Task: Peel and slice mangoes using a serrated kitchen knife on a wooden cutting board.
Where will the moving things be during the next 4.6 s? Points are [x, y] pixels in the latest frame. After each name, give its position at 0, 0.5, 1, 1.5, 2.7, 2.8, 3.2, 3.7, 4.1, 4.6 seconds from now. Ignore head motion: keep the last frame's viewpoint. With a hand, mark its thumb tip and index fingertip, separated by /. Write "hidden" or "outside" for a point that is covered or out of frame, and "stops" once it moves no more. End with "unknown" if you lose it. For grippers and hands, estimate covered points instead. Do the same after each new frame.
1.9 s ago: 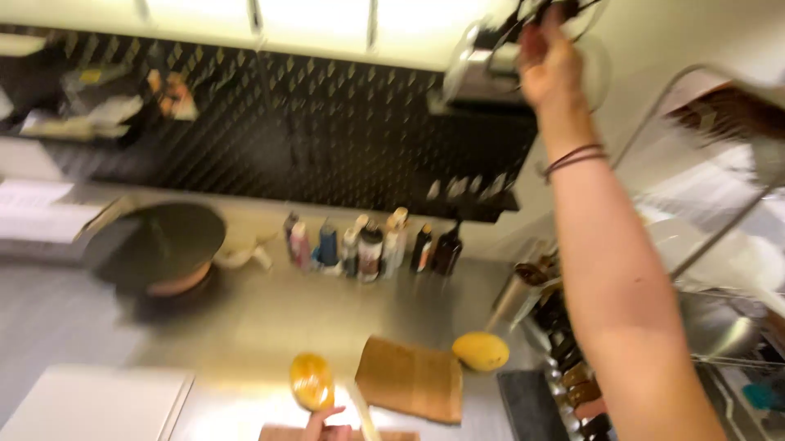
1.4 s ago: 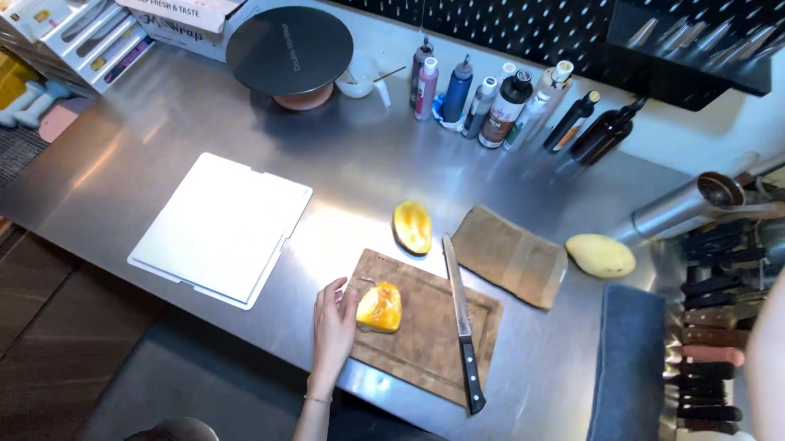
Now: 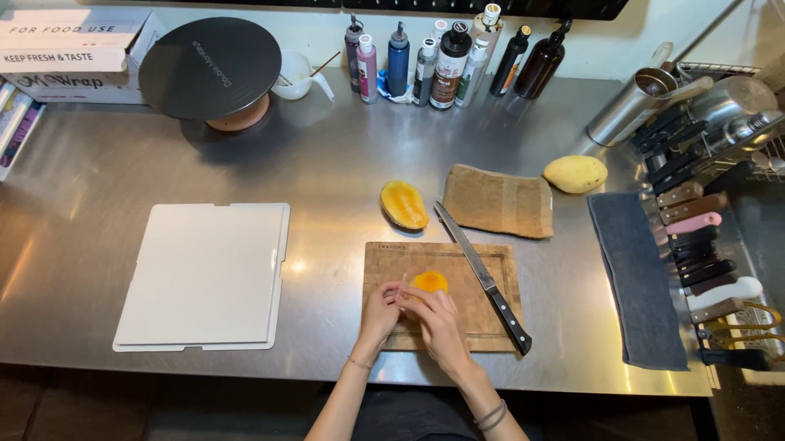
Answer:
cut mango piece: [428, 285] [427, 282] [445, 281] [441, 272] [426, 248] [425, 248] [428, 247] [430, 251] [431, 253] [442, 266]
serrated knife with black handle: [485, 278] [485, 278] [474, 252] [496, 255] [377, 256] [375, 256] [373, 249] [376, 246] [380, 240] [386, 228]
clear plastic wrap: [421, 288] [541, 252] [582, 255] stops
left hand: [404, 300]/[405, 285] [414, 283]/[404, 274] [446, 277]/[432, 262] [432, 251]/[443, 246] [406, 225]/[418, 211] [402, 226]/[415, 211] [407, 225]/[419, 211] [409, 230]/[418, 213] [412, 229]/[420, 212] [425, 232]/[439, 213]
right hand: [422, 311]/[406, 297] [585, 276]/[582, 263] [494, 296]/[506, 280] [506, 285]/[505, 264] [455, 296]/[447, 262] [455, 297]/[446, 262] [456, 293]/[448, 260] [459, 291]/[452, 257] [458, 287]/[453, 250] [468, 278]/[460, 242]

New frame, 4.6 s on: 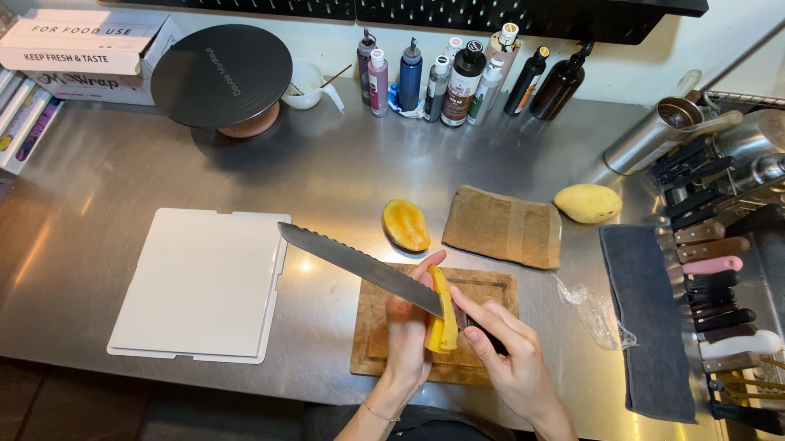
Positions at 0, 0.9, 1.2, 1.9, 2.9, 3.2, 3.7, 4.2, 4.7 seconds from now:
cut mango piece: [440, 314] [453, 339] [452, 340] [387, 285] [401, 283] [402, 283] [401, 285] [401, 292] [412, 308]
serrated knife with black handle: [380, 276] [406, 257] [409, 255] [471, 267] [349, 300] [346, 297] [343, 290] [344, 278] [349, 261]
left hand: [424, 276]/[442, 254] [447, 294]/[466, 269] [443, 294]/[463, 267] [366, 257]/[405, 255] [384, 270]/[405, 249] [383, 272]/[405, 251] [381, 278]/[404, 255] [378, 280]/[404, 255] [394, 294]/[414, 256]
right hand: [466, 331]/[461, 290] [483, 326]/[472, 290] [484, 323]/[470, 290] [508, 331]/[502, 303] [429, 347]/[420, 309] [429, 344]/[422, 306] [430, 343]/[426, 304] [432, 335]/[428, 293] [437, 324]/[436, 278]

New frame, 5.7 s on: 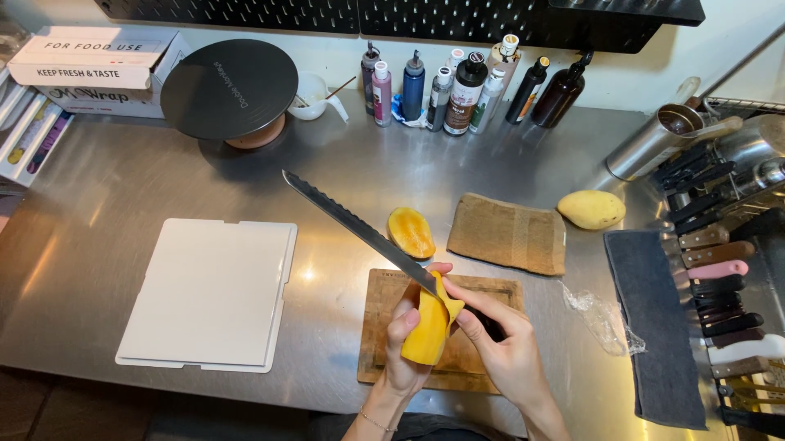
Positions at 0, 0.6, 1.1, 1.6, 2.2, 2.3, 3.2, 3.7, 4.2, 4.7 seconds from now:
cut mango piece: [428, 323] [430, 332] [401, 303] [416, 288] [417, 290] [416, 289] [419, 283] [420, 287] [426, 300] [429, 311]
serrated knife with black handle: [380, 245] [376, 261] [468, 250] [377, 299] [372, 306] [373, 304] [376, 291] [376, 281] [376, 279] [385, 271]
mango peel strips: hidden hidden [486, 302] [466, 306] stops
left hand: [412, 310]/[442, 264] [434, 323]/[454, 286] [391, 281]/[422, 276] [392, 267]/[423, 264] [395, 269]/[426, 265] [396, 269]/[426, 265] [396, 269]/[427, 257] [397, 271]/[428, 257] [406, 277]/[442, 265] [411, 287]/[448, 271]
right hand: [458, 316]/[450, 285] [461, 326]/[456, 287] [508, 317]/[504, 291] [460, 341]/[457, 300] [447, 348]/[433, 311] [448, 348]/[433, 312] [451, 338]/[447, 296] [450, 334]/[448, 297] [456, 331]/[452, 289] [461, 325]/[456, 284]

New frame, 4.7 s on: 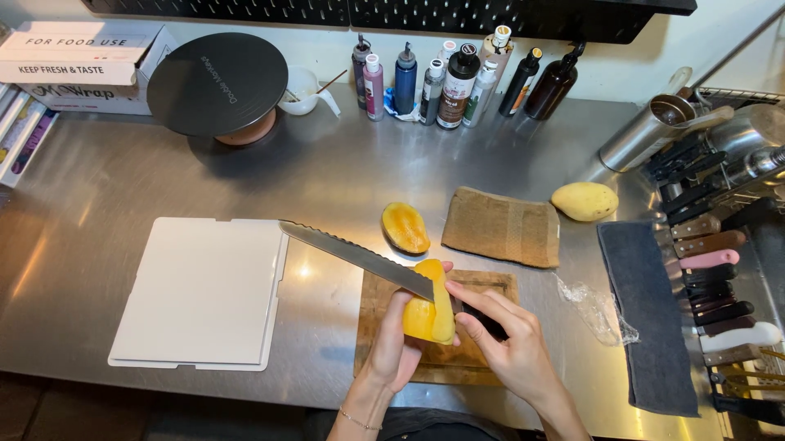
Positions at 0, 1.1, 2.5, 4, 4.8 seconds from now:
cut mango piece: [427, 306] [440, 328] [397, 274] [410, 285] [413, 302]
serrated knife with black handle: [381, 267] [416, 249] [358, 289] [361, 270] [367, 269]
left hand: [408, 282]/[445, 266] [433, 304]/[458, 303] [373, 256]/[406, 245] [383, 262]/[419, 250] [390, 274]/[432, 260]
right hand: [459, 319]/[454, 278] [476, 314]/[471, 286] [438, 328]/[425, 292] [442, 319]/[437, 278] [448, 317]/[443, 274]

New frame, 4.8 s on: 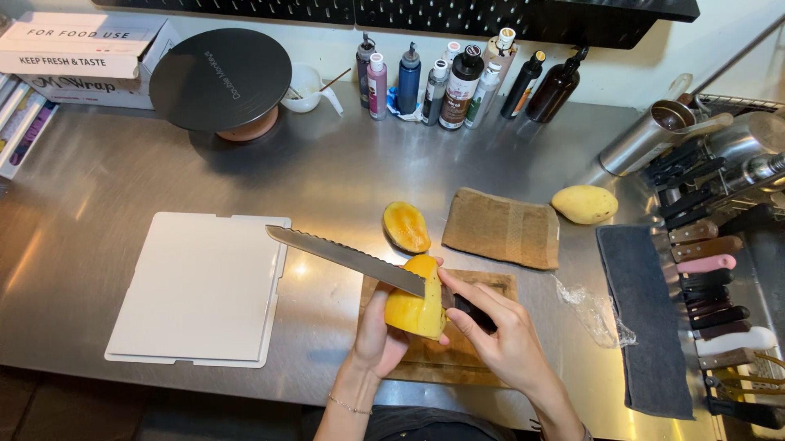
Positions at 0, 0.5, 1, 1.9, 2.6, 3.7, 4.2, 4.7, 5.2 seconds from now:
cut mango piece: [415, 300] [422, 310] [409, 296] [393, 273] [393, 284] [392, 297] [407, 291] [397, 285] [408, 293]
serrated knife with black handle: [369, 266] [381, 250] [435, 232] [356, 299] [352, 305] [348, 289] [340, 292] [346, 287] [352, 276]
left hand: [392, 271]/[433, 259] [403, 281]/[443, 270] [392, 272]/[422, 263] [376, 254]/[396, 241] [381, 262]/[398, 237] [380, 263]/[407, 244] [394, 268]/[404, 252] [383, 266]/[393, 245] [397, 271]/[402, 250]
right hand: [450, 315]/[445, 272] [457, 309]/[451, 273] [488, 300]/[482, 275] [429, 333]/[422, 290] [430, 340]/[422, 292] [431, 337]/[425, 299] [427, 338]/[432, 280] [432, 335]/[434, 280] [439, 326]/[434, 275]

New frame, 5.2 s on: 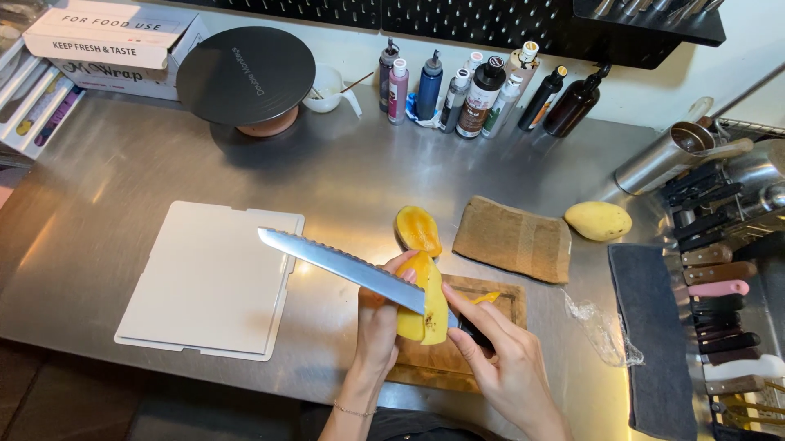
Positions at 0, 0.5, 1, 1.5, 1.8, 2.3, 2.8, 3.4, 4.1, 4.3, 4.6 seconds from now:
cut mango piece: [420, 298] [429, 326] [415, 326] [392, 337] [406, 324] [418, 325] [417, 322] [399, 317] stops
serrated knife with black handle: [367, 277] [380, 264] [460, 249] [484, 318] [460, 334] [446, 348] [445, 340] [494, 334] [527, 349] [539, 354] [558, 364]
mango peel strips: [485, 298] [479, 313] [476, 323] [478, 318] [478, 318] [478, 318] [478, 318] [475, 315] [486, 318] [498, 321] [504, 323]
left hand: [411, 275]/[417, 255] [427, 296]/[438, 277] [412, 301]/[447, 303] [387, 313]/[437, 326] [423, 339]/[425, 314] [426, 346]/[422, 313] [425, 339]/[418, 308] [448, 335]/[452, 330] [471, 321]/[470, 307] [496, 326]/[483, 299] [513, 338]/[487, 296]
right hand: [451, 333]/[450, 282] [465, 328]/[464, 288] [502, 322]/[500, 297] [489, 360]/[496, 342] [479, 394]/[480, 397] [463, 405]/[476, 420] [463, 396]/[477, 409] [503, 392]/[495, 412] [528, 404]/[521, 420] [547, 409]/[545, 424] [571, 417]/[572, 427]

